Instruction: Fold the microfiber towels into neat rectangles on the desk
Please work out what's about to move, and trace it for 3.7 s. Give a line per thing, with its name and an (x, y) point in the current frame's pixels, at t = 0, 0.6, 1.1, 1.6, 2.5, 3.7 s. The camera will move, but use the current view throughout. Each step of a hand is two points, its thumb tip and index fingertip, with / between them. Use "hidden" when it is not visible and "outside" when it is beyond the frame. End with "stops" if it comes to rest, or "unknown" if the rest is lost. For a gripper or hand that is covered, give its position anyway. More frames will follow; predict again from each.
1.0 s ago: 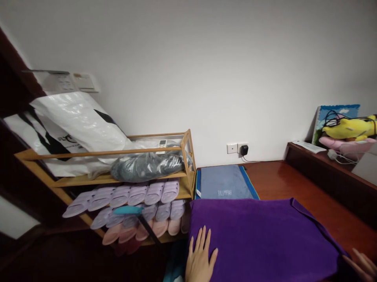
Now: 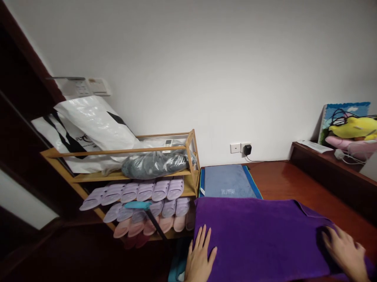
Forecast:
purple microfiber towel: (262, 238) (264, 237) (263, 235) (268, 238) (261, 229) (266, 238)
right hand: (321, 234)/(318, 228) (302, 211)/(306, 207) (293, 207)/(294, 201) (299, 204)/(305, 199) (297, 191)/(298, 187) (255, 242)/(256, 224)

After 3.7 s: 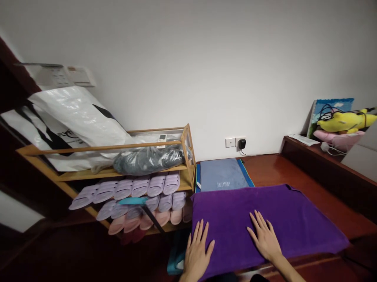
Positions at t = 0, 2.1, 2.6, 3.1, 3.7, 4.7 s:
purple microfiber towel: (259, 225) (259, 223) (258, 218) (267, 234) (240, 229) (239, 236)
left hand: (210, 241)/(208, 222) (249, 188)/(247, 185) (250, 178)/(248, 178) (232, 185)/(231, 178) (187, 187)/(188, 182) (162, 206)/(160, 207)

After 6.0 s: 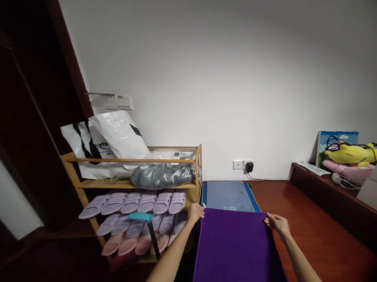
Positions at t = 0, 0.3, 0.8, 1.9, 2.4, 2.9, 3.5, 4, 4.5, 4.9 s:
purple microfiber towel: (237, 247) (234, 249) (239, 260) stops
left hand: (205, 206)/(204, 207) (213, 213)/(215, 209) (215, 224)/(214, 212) (212, 268)/(210, 247) (212, 271)/(209, 249) (211, 271)/(210, 248) outside/(217, 257) outside/(217, 257) outside/(217, 258) (222, 270)/(217, 252)
right hand: (266, 213)/(266, 217) (252, 215)/(252, 214) (255, 227)/(257, 217) (258, 266)/(261, 247) (258, 268)/(261, 248) (259, 268)/(262, 249) (262, 280)/(265, 257) (263, 281)/(265, 258) (263, 281)/(264, 258) (262, 264)/(263, 249)

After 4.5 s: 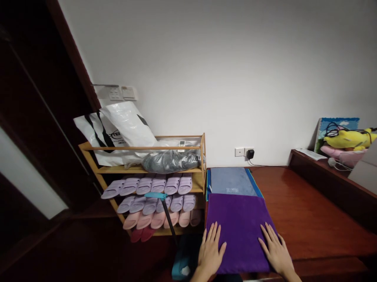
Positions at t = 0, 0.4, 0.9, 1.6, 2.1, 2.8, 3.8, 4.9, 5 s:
purple microfiber towel: (240, 232) (240, 232) (235, 219) (240, 229) (237, 226) (245, 225) (247, 197) (236, 196) (236, 198)
stack of folded blue towels: (232, 183) (232, 183) (231, 180) (236, 190) (235, 185) stops
left hand: (225, 243)/(221, 225) (226, 233)/(221, 221) (222, 205)/(220, 194) (223, 221)/(223, 210) (212, 211)/(211, 207) (209, 195)/(205, 194) (209, 170)/(206, 172) (218, 175)/(215, 170) (220, 182)/(217, 174)
right hand: (259, 242)/(261, 226) (259, 229)/(260, 219) (249, 207)/(252, 198) (260, 227)/(260, 217) (268, 218)/(269, 219) (282, 201)/(281, 200) (292, 176)/(292, 175) (260, 176)/(259, 177) (256, 181)/(255, 183)

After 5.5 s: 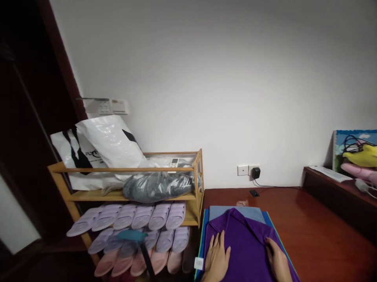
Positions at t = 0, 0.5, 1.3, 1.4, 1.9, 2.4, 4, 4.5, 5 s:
purple microfiber towel: (246, 248) (244, 250) (244, 260) stops
left hand: (227, 248)/(224, 231) (218, 218)/(215, 210) (216, 229)/(212, 217) (217, 229)/(213, 217) (229, 261)/(228, 241) outside/(219, 265) unknown
right hand: (266, 246)/(264, 241) (271, 223)/(270, 224) (261, 228)/(264, 218) (260, 228)/(263, 218) (245, 266)/(246, 246) outside/(270, 280) outside/(273, 277) outside outside

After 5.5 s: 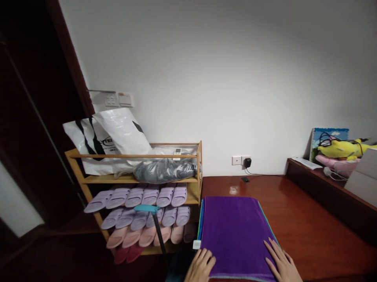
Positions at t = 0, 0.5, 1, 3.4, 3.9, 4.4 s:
purple microfiber towel: (235, 234) (235, 234) (235, 234) (243, 234) (245, 241) (246, 251)
left hand: (204, 270)/(217, 258) (218, 254)/(222, 240) (223, 251)/(222, 232) (220, 254)/(223, 232) (220, 262)/(225, 238) (220, 263)/(225, 242)
right hand: (268, 262)/(265, 243) (263, 248)/(263, 232) (259, 254)/(259, 236) unknown

